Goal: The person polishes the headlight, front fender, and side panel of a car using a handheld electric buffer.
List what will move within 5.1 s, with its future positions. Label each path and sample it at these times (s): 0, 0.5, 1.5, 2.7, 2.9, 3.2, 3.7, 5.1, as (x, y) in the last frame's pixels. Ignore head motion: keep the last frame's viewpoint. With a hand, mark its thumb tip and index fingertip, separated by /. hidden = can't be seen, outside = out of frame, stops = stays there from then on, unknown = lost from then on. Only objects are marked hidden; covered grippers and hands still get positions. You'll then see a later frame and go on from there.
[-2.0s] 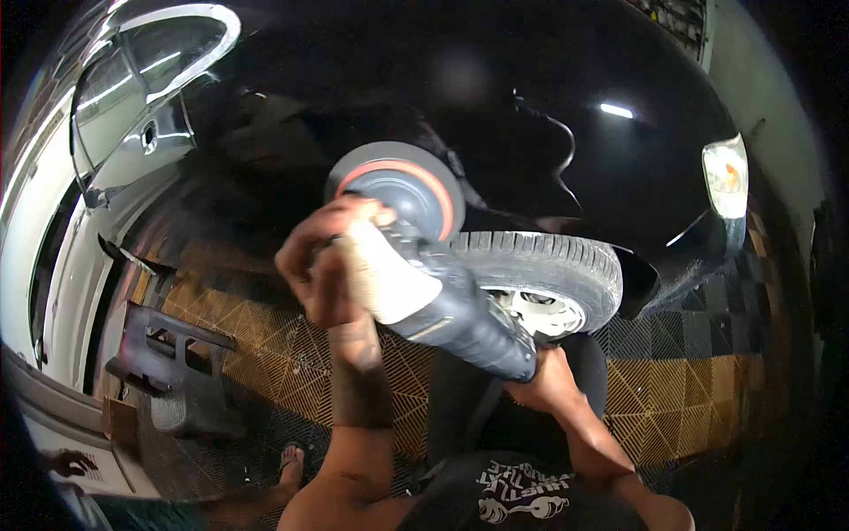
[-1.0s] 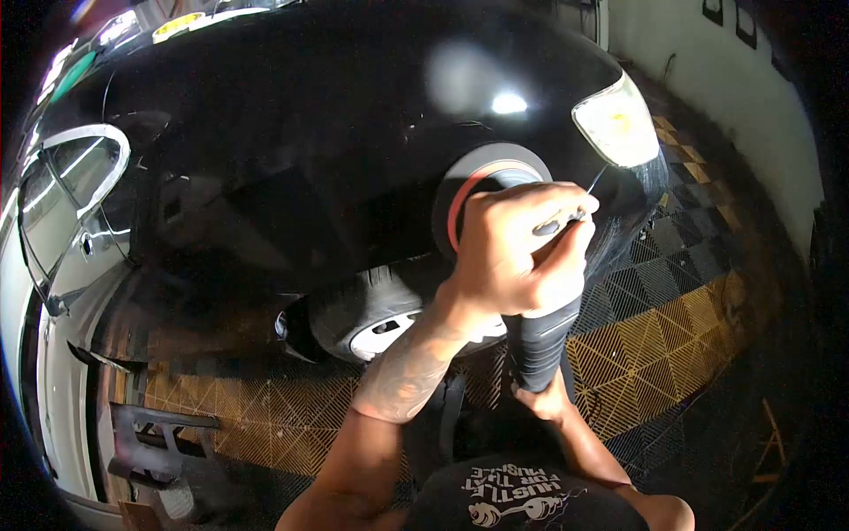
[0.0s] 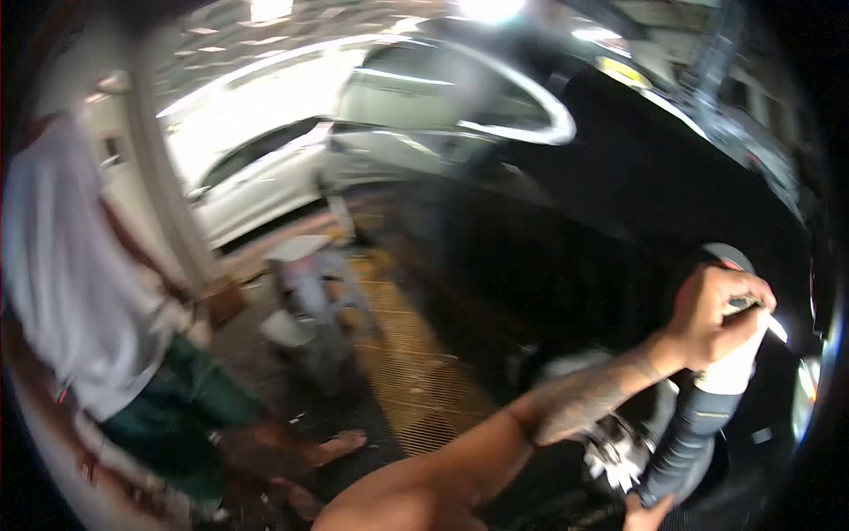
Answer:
handheld electric buffer: (710, 388) (665, 291) (722, 335) (616, 274) (664, 300) (739, 353) (762, 392) (727, 319)
left hand: (758, 316)/(763, 307) (669, 169)/(678, 177) (737, 185)/(743, 181) (573, 132)/(596, 134) (641, 150)/(658, 148) (768, 227)/(773, 208) unknown
right hand: (631, 492)/(669, 472) (630, 440)/(633, 443) (650, 497)/(644, 485) (609, 422)/(610, 412) (625, 462)/(622, 452) (660, 507)/(652, 497) (679, 524)/(664, 507) (656, 466)/(691, 448)

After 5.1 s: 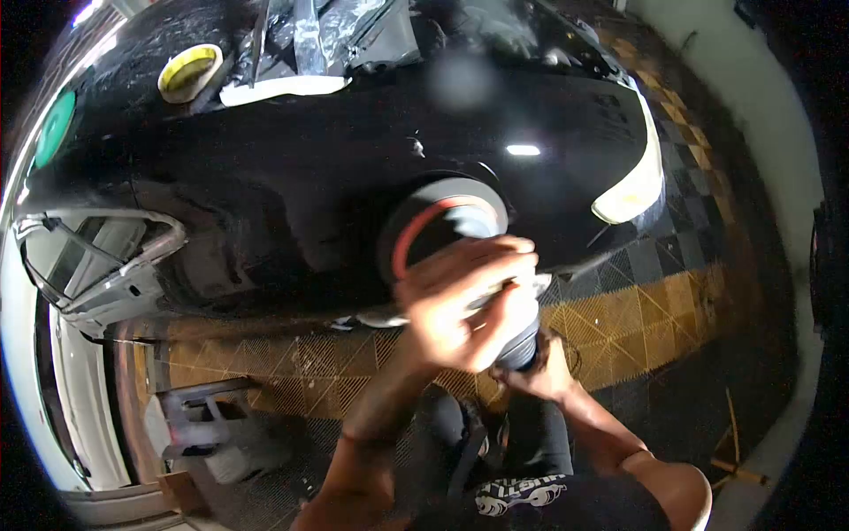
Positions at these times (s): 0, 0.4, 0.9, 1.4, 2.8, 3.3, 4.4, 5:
handheld electric buffer: (471, 265) (531, 246) (266, 282) (440, 269) (192, 273) (280, 288) (330, 299) (274, 280)
left hand: (510, 283)/(520, 258) (604, 230)/(606, 204) (255, 296)/(264, 250) (500, 264)/(524, 222) (148, 272)/(162, 241) (185, 367)/(197, 344) (289, 352)/(319, 358) (233, 346)/(293, 355)
right hand: (496, 373)/(516, 323) (510, 321)/(561, 280) (270, 350)/(337, 312) (389, 329)/(468, 311) (207, 326)/(278, 299) (231, 341)/(291, 332) (269, 343)/(344, 332) (231, 396)/(279, 388)

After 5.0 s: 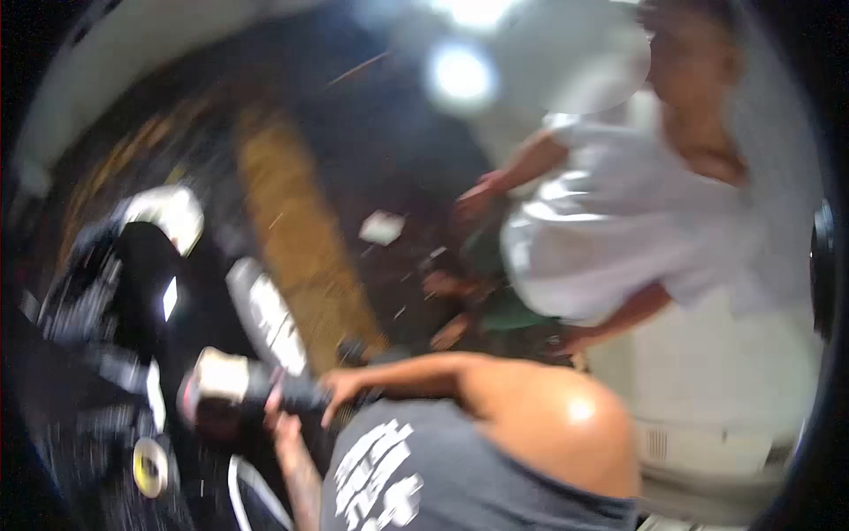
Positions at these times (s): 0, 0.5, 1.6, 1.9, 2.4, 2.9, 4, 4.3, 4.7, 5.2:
handheld electric buffer: (241, 392) (253, 385) (258, 379) (257, 383) (258, 382) (255, 381) (242, 399) (251, 432) (239, 404) (240, 382)
left hand: (278, 407)/(277, 377) (285, 387)/(284, 370) (287, 385)/(293, 380) (286, 390)/(295, 386) (293, 390)/(300, 390) (292, 391)/(292, 381) (273, 400)/(250, 389) (279, 414)/(245, 411) (272, 395)/(245, 387) (274, 382)/(251, 370)
right hand: (331, 420)/(319, 395) (336, 418)/(316, 400) (330, 424)/(315, 410) (327, 433)/(318, 420) (333, 428)/(322, 416) (337, 421)/(331, 407) (330, 411)/(306, 402) (331, 406)/(303, 402) (326, 403)/(304, 398) (292, 406)/(259, 385)

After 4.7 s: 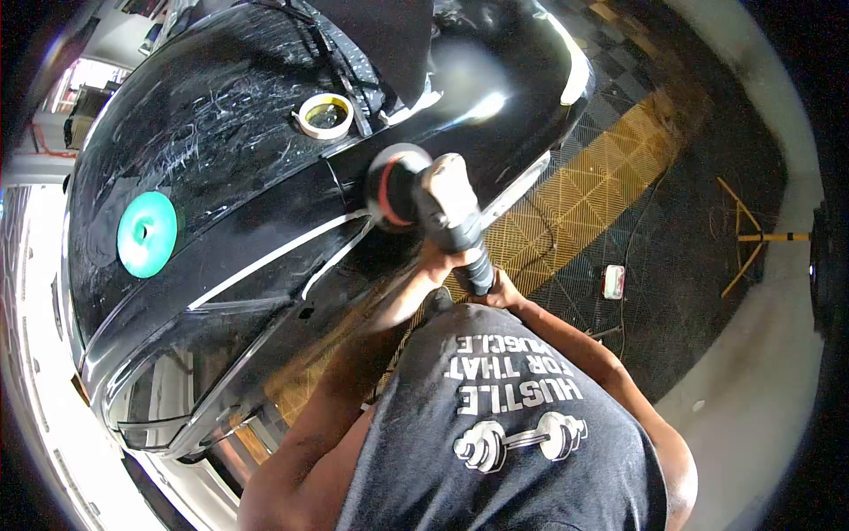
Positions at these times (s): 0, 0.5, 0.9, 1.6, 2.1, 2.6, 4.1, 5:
handheld electric buffer: (442, 210) (467, 207) (416, 250) (422, 271) (415, 277) (443, 248) (429, 270) (481, 223)
left hand: (476, 255)/(467, 217) (485, 249)/(484, 217) (449, 291)/(438, 256) (436, 317)/(440, 290) (437, 322)/(442, 289) (458, 292)/(467, 258) (444, 314)/(449, 280) (491, 265)/(495, 245)
right hand: (468, 300)/(465, 274) (461, 270)/(468, 226) (432, 310)/(438, 256) (418, 329)/(430, 286) (421, 334)/(436, 289) (435, 305)/(456, 259) (426, 324)/(439, 282) (468, 281)/(479, 247)

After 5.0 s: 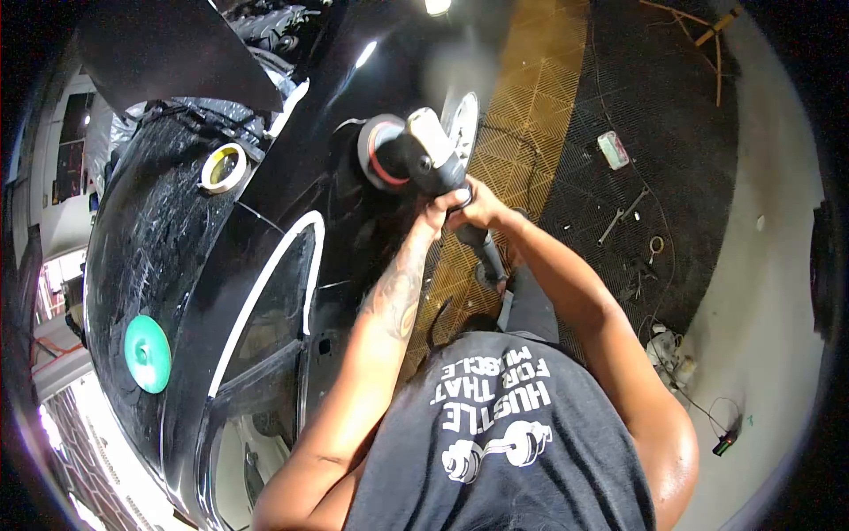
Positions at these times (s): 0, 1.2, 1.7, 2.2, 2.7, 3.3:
handheld electric buffer: (427, 162) (393, 277) (399, 240) (400, 245) (431, 124) (391, 160)
left hand: (462, 193)/(457, 174) (430, 310)/(418, 278) (438, 273)/(426, 238) (445, 268)/(421, 236) (476, 136)/(455, 131) (434, 161)/(403, 151)
right hand: (451, 222)/(442, 185) (423, 323)/(416, 276) (426, 292)/(424, 241) (436, 286)/(424, 234) (472, 171)/(460, 120) (483, 203)/(477, 190)

